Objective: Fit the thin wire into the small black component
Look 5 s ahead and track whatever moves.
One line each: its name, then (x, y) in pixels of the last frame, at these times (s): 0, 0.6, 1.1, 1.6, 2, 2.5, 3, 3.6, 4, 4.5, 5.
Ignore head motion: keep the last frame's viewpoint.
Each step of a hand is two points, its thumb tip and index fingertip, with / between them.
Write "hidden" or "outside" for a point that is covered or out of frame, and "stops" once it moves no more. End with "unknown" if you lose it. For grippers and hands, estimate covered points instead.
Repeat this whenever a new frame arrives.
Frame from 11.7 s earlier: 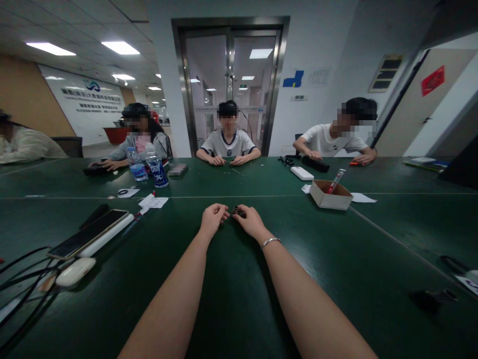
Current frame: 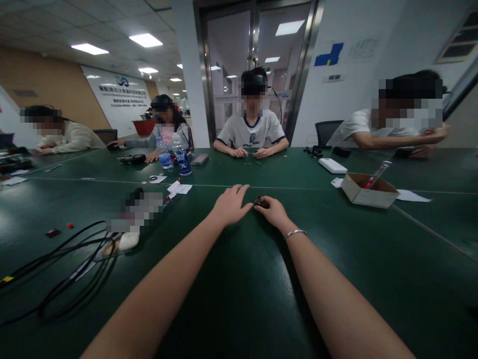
left hand: (250, 204)/(248, 186) (256, 198)/(260, 194) (253, 197)/(253, 192) (255, 194)/(254, 195) (252, 193)/(252, 201) (247, 193)/(249, 207) (252, 194)/(250, 205) (248, 196)/(249, 194) (249, 195)/(251, 194) stops
right hand: (255, 207)/(256, 204) (256, 205)/(255, 202) (259, 200)/(260, 195) (261, 200)/(261, 194) (260, 202)/(260, 195) (257, 207)/(258, 197) (257, 197)/(259, 201) (258, 196)/(259, 201) (259, 196)/(260, 201) (259, 197)/(260, 199) (260, 203)/(261, 197)

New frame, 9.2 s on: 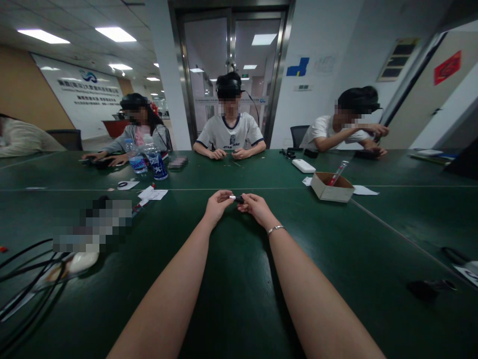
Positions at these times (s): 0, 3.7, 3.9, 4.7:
left hand: (234, 199)/(231, 194) (247, 299)/(263, 285) (246, 206)/(249, 195) (234, 199)/(237, 200)
right hand: (240, 194)/(241, 199) (234, 206)/(235, 201) (236, 204)/(234, 199) (239, 200)/(240, 195)

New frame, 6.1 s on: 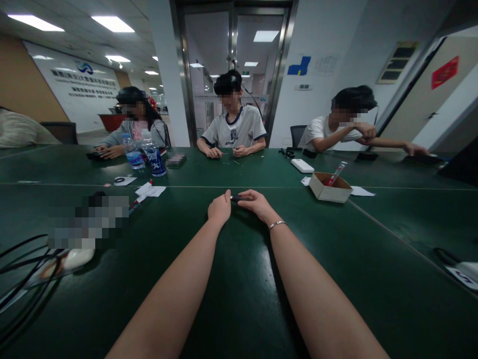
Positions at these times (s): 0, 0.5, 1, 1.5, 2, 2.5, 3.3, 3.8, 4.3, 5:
left hand: (229, 190)/(232, 203) (231, 192)/(233, 201) (230, 192)/(232, 193) stops
right hand: (237, 204)/(240, 196) (239, 194)/(241, 199) (240, 193)/(242, 198) (240, 193)/(242, 198) (240, 193)/(242, 197) (240, 193)/(242, 197) (240, 196)/(240, 195) stops

